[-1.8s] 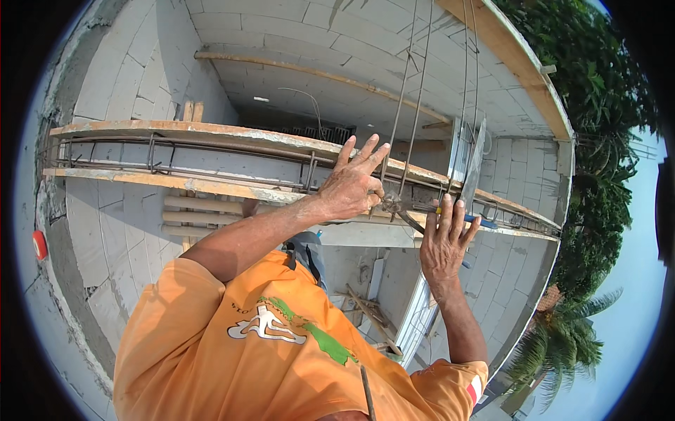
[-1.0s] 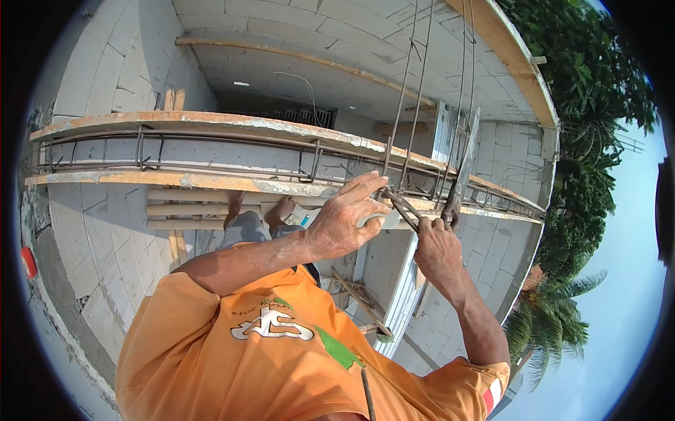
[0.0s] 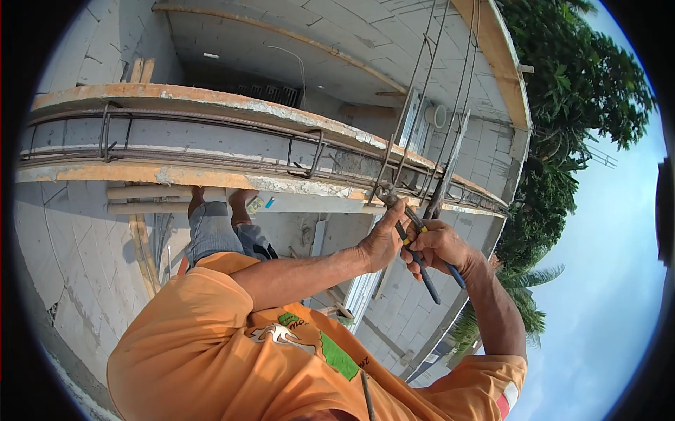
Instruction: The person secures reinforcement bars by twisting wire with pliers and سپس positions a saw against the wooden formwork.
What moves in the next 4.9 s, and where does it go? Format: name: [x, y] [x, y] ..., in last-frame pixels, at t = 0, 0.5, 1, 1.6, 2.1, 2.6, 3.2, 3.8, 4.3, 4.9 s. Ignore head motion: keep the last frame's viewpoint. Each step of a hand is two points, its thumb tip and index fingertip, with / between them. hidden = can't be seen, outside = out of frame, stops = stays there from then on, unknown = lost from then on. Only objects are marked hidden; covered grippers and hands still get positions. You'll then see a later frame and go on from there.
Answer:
blue-handled pliers: [416, 235] [415, 238] [411, 235] [419, 234] [415, 239] [415, 241] [420, 235] [422, 229] [423, 229] [422, 219]
left hand: [395, 198]/[418, 210] [412, 199]/[420, 216] [403, 190]/[411, 206] [409, 183]/[412, 205] [416, 193]/[411, 214] [414, 191]/[414, 216] [416, 184]/[421, 209] [406, 178]/[413, 202] [405, 181]/[407, 203] [409, 174]/[410, 198]
right hand: [416, 242]/[408, 238] [415, 244]/[406, 243] [425, 263]/[428, 247] [430, 256]/[448, 235] [426, 268]/[438, 235] [423, 269]/[415, 268] [430, 258]/[431, 266] [425, 249]/[428, 257] [432, 246]/[444, 227] [441, 243]/[453, 218]

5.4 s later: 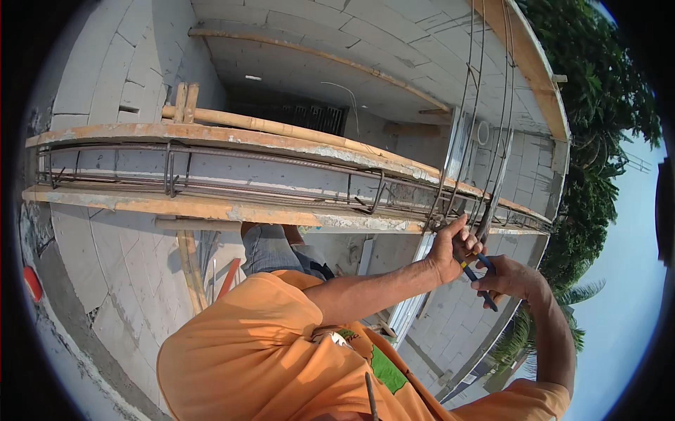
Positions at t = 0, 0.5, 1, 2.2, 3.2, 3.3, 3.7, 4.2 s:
blue-handled pliers: [469, 260] [466, 247] [463, 253] [495, 195] [500, 206] stops
hand saw with brown handle: [497, 189] [497, 189] [497, 189] [497, 189] [486, 191] [489, 190] [517, 211] [393, 196]
left hand: [458, 207]/[457, 229] [458, 206]/[464, 225] [451, 209]/[451, 230] [339, 179]/[334, 135] [325, 153]/[314, 130] [329, 154]/[317, 132] [353, 147]/[333, 137] [346, 151]/[334, 139]
right hand: [468, 280]/[471, 279] [474, 268]/[478, 265] [467, 273]/[470, 273] [487, 205]/[494, 207] [457, 220]/[465, 213] [463, 218]/[469, 214] [483, 253]/[491, 246] [370, 259]/[401, 238]

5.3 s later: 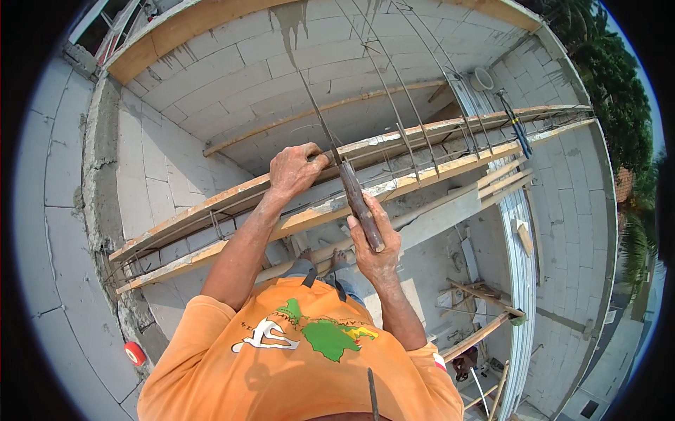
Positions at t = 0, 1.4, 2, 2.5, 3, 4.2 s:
hand saw with brown handle: [337, 158] [224, 173] [230, 194] [211, 192] [229, 126] [267, 127]
left hand: [322, 155]/[316, 153] [238, 196]/[237, 186] [243, 213]/[239, 201] [229, 209]/[229, 201] [239, 153]/[252, 151] [279, 151]/[295, 154]
right hand: [353, 217]/[368, 188] [398, 145]/[421, 99] [404, 136]/[421, 97] [402, 121]/[423, 94] [357, 235]/[386, 216] [302, 248]/[329, 225]

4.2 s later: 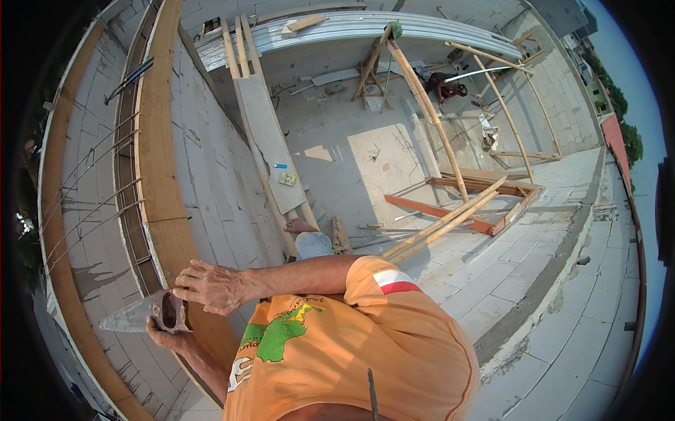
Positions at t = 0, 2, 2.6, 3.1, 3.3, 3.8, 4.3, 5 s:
hand saw with brown handle: [146, 315] [146, 304] [137, 306] [139, 299] [140, 302] [139, 299] stops
left hand: [147, 314]/[152, 299] [152, 304]/[159, 301] [149, 311]/[147, 314] [153, 300]/[160, 303] [154, 301]/[160, 304] [158, 297]/[160, 303] stops
right hand: [209, 305]/[177, 288] [189, 300]/[158, 305] [170, 301]/[147, 291] [166, 291]/[149, 279] [167, 294]/[147, 281] [165, 293]/[150, 280] [165, 286]/[148, 276] [162, 285]/[146, 275]

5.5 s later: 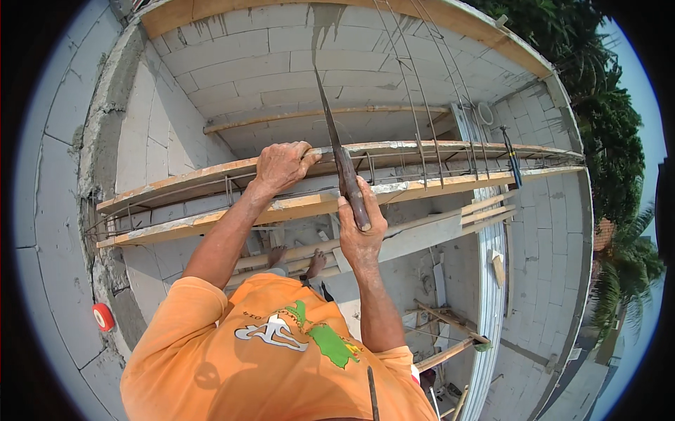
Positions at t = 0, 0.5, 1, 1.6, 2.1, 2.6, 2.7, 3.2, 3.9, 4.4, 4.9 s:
hand saw with brown handle: [339, 151] [349, 148] [358, 185] [360, 158] [349, 148] [357, 188] [357, 189] [389, 177] [351, 144] [350, 162] [378, 171]
right hand: [346, 198]/[362, 176] [356, 194]/[371, 173] [369, 240]/[380, 216] [370, 214]/[384, 188] [361, 198]/[373, 172] [368, 248]/[381, 223] [371, 250]/[385, 225] [392, 251]/[412, 225] [359, 194]/[375, 169] [364, 220]/[377, 193] [384, 252]/[406, 223]

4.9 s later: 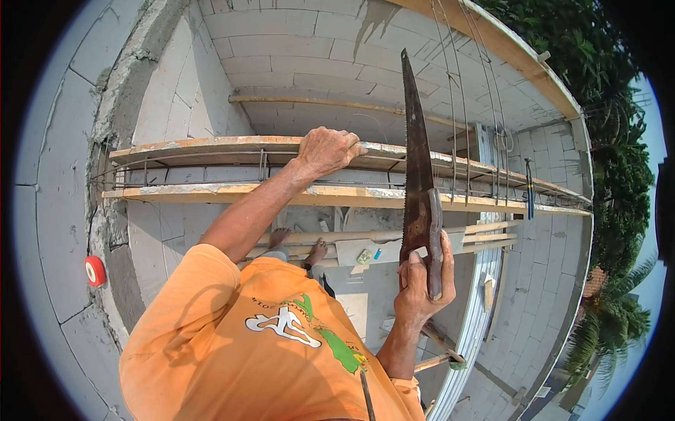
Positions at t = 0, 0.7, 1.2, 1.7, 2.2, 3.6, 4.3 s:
hand saw with brown handle: [419, 177] [388, 152] [423, 148] [388, 138] [418, 186] [393, 140] [387, 145]
left hand: [365, 150]/[350, 144] [365, 149]/[348, 146] [366, 148]/[350, 146] [366, 149]/[351, 147] [366, 149]/[350, 146] [358, 148]/[349, 140] [348, 149]/[333, 146]
right hand: [411, 255]/[435, 231] [387, 208]/[403, 183] [420, 216]/[442, 190] [393, 187]/[407, 163] [410, 258]/[431, 232] [404, 187]/[416, 164] [393, 210]/[411, 182]

